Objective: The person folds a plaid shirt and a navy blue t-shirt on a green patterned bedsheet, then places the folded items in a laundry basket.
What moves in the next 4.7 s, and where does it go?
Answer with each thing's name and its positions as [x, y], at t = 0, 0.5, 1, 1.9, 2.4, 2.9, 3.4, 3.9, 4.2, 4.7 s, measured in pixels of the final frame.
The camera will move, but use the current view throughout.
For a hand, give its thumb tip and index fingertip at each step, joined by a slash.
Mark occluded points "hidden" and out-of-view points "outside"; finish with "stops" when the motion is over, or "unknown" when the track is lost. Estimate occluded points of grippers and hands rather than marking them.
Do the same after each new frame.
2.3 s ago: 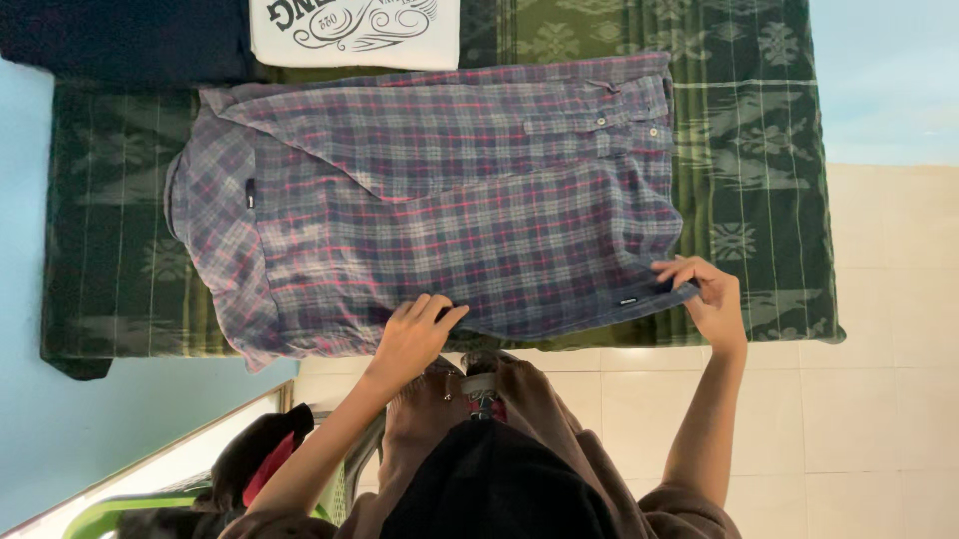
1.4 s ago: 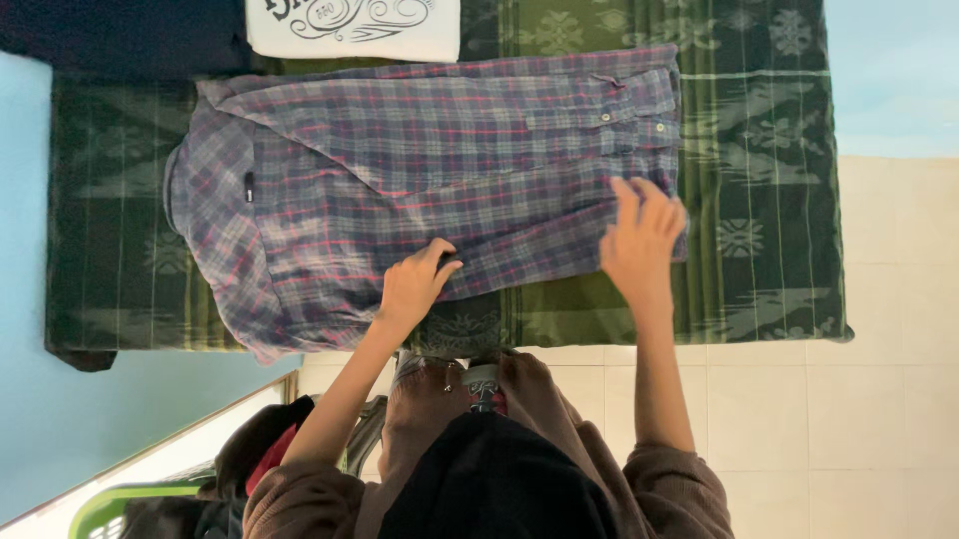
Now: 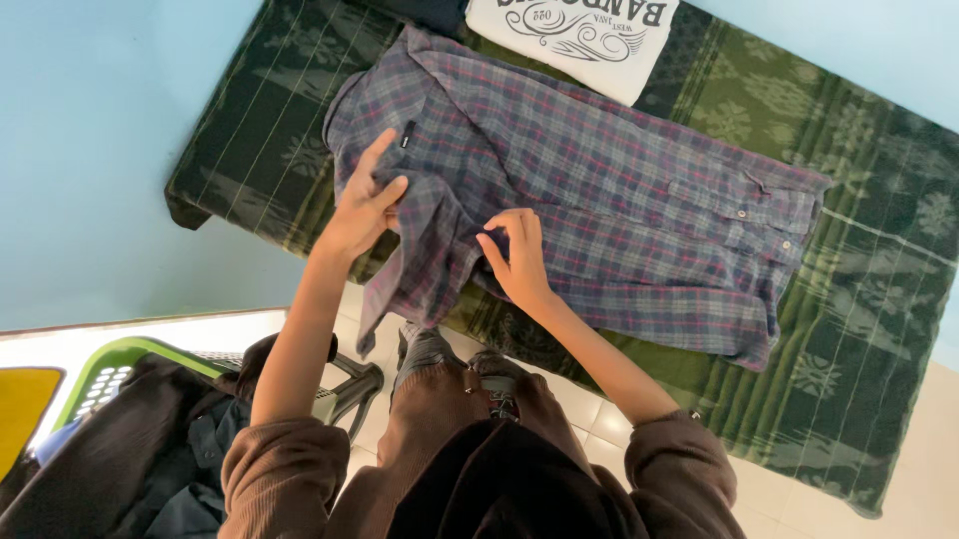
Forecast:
purple plaid shirt: [562, 210] [562, 201] [566, 205] [578, 192] [557, 191] [559, 189] [559, 188] [566, 191] [576, 189] [579, 192]
left hand: [403, 187]/[390, 139] [417, 177]/[415, 139] [449, 205]/[454, 155] [522, 137]/[522, 94] [434, 127]/[425, 113] [398, 185]/[375, 140] [370, 191]/[362, 146] [413, 188]/[412, 146] [517, 239]/[531, 197] [566, 240]/[582, 215]
right hand: [470, 248]/[479, 239] [423, 306]/[428, 301] [543, 212]/[544, 215] [557, 217]/[558, 195] [636, 45]/[656, 9] [599, 282]/[615, 276] [541, 270]/[562, 248] [496, 259]/[501, 215] [587, 287]/[618, 269] [767, 310]/[779, 318]

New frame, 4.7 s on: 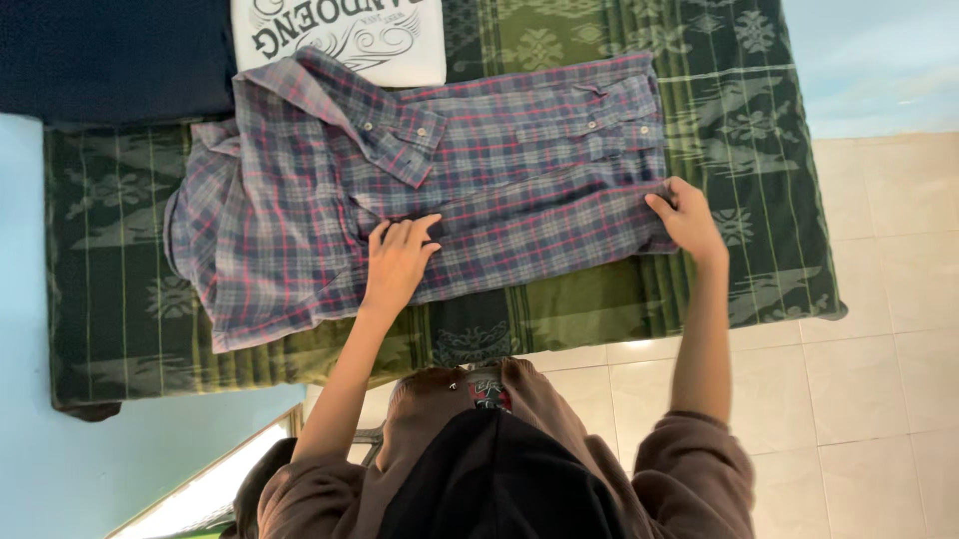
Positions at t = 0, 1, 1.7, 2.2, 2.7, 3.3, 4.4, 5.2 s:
purple plaid shirt: [427, 195] [433, 196] [421, 193] [417, 192] [417, 189] [413, 194] [386, 202] [365, 201]
left hand: [438, 245]/[436, 216] [514, 276]/[553, 254] [436, 244]/[425, 226] [454, 241]/[446, 211] [467, 245]/[460, 209] [400, 219]/[394, 196] [228, 241]/[163, 205] [190, 307]/[201, 261]
right hand: [646, 199]/[660, 200] [682, 234]/[673, 219] [617, 202]/[627, 197] [538, 221]/[546, 192] [621, 197]/[644, 163] [510, 161]/[511, 126] [396, 124]/[388, 114] [556, 206]/[550, 192]

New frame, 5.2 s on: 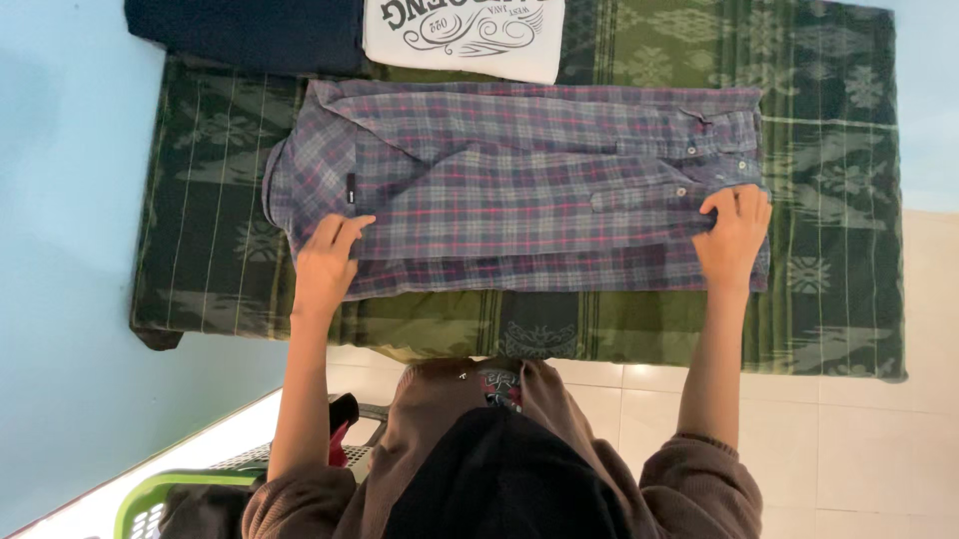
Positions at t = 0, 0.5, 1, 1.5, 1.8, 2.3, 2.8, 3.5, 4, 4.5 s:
purple plaid shirt: [521, 189] [521, 194] [526, 196] [513, 204] [505, 207] [496, 206] [498, 202] [523, 189] [537, 185] [538, 183]
left hand: [343, 259]/[366, 219] [338, 276]/[370, 246] [361, 265]/[351, 243] [328, 281]/[312, 237] [320, 274]/[303, 237] [320, 266]/[320, 249] [317, 270]/[322, 254] [443, 233]/[459, 209] [515, 202]/[506, 157] [524, 197]/[508, 153]
right hand: [703, 226]/[705, 212] [704, 257]/[700, 237] [430, 211]/[420, 193] [452, 196]/[475, 180] [410, 259]/[403, 225] [431, 268]/[410, 268] [460, 238]/[442, 219] [630, 181]/[643, 162] [677, 189]/[699, 184] [721, 191]/[732, 187]

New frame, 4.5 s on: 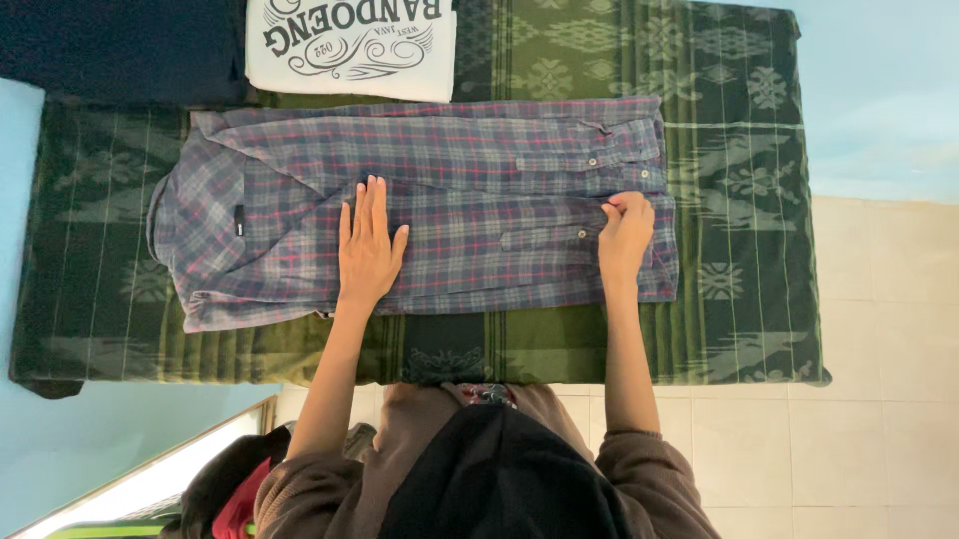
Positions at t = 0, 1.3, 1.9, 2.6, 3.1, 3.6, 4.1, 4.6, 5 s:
purple plaid shirt: [420, 210] [397, 216] [408, 221] [410, 213] [430, 207] [432, 206] [358, 229] [336, 224] [318, 227]
left hand: [405, 226]/[379, 182] [219, 150]/[197, 132] [384, 207]/[370, 164] [515, 240]/[514, 197] [607, 131]/[628, 106] [627, 120]/[642, 106] [314, 118]/[336, 104] [203, 130]/[211, 107] [179, 226]/[205, 226]
right hand: [605, 205]/[613, 201] [281, 204]/[268, 171] [437, 179]/[447, 144] [613, 182]/[656, 158] [632, 250]/[689, 232] [629, 252]/[656, 241] [375, 286]/[387, 232] [285, 290]/[293, 267] [281, 272]/[293, 248]

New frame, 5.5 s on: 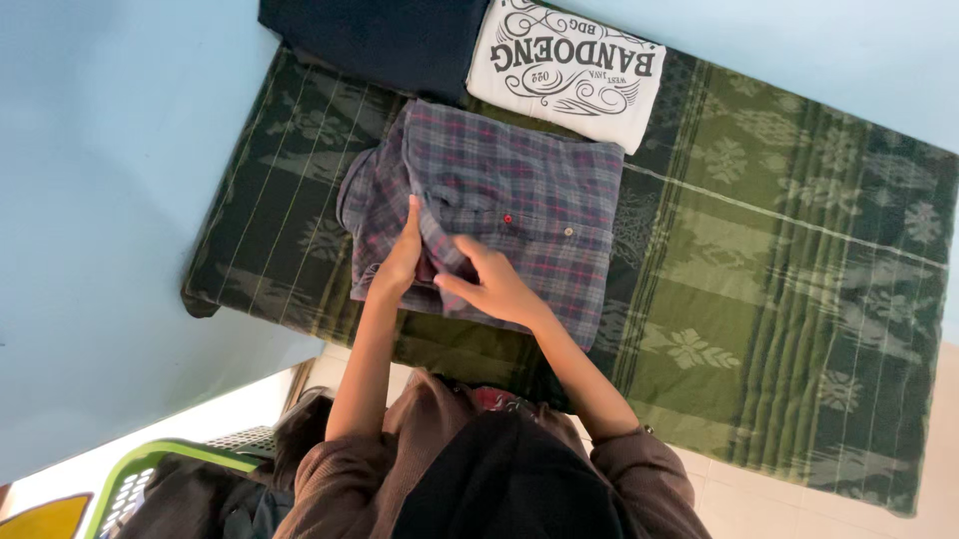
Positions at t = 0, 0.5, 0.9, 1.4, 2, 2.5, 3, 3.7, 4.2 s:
purple plaid shirt: [487, 220] [495, 222] [488, 212] [491, 213] [484, 223] [554, 246] [460, 242] stops
left hand: [409, 198]/[438, 207] [461, 233]/[444, 207] [417, 212]/[382, 170] [475, 192]/[463, 158] [483, 193]/[470, 155] [558, 255]/[558, 208] [418, 229]/[419, 198] [408, 236]/[395, 184] [524, 245]/[556, 249]
right hand: [441, 282]/[448, 248] [511, 249]/[505, 225] [509, 236]/[520, 197] [531, 213]/[560, 179] [578, 227]/[600, 200] [634, 263]/[664, 203] [429, 292]/[422, 235] [519, 279]/[540, 255] [472, 309]/[527, 267]

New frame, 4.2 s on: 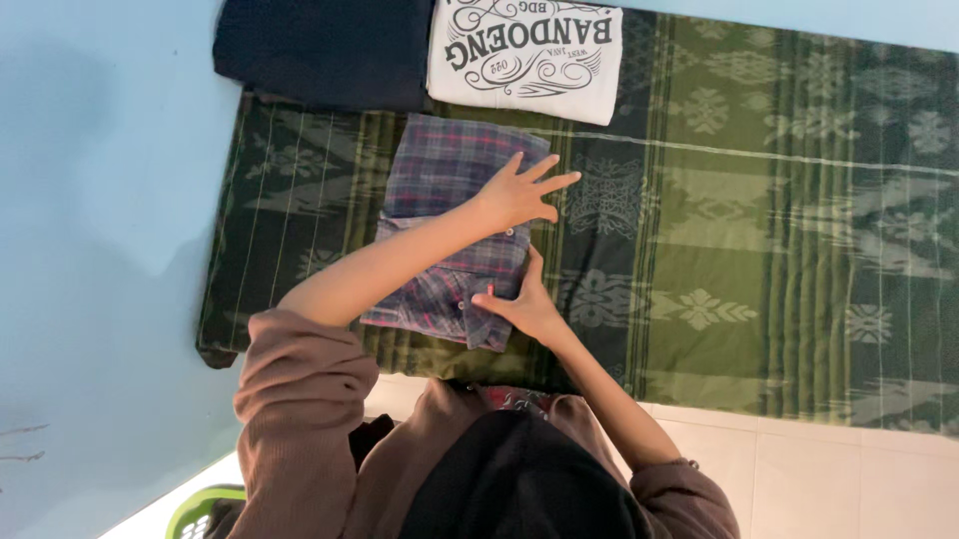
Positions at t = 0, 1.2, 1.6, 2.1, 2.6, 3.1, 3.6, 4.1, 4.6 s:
purple plaid shirt: [457, 231] [525, 117] [545, 55] [540, 15] outside [530, 26] [513, 100] stops
left hand: [518, 219]/[549, 215] [453, 74]/outside outside outside outside [481, 10]/outside [480, 201]/[460, 163] [379, 358]/[335, 339] outside
right hand: [481, 289]/[525, 239] [606, 88]/[619, 49] [652, 24]/outside outside outside [584, 35]/outside [523, 210]/[544, 173] [406, 334]/[394, 297] outside

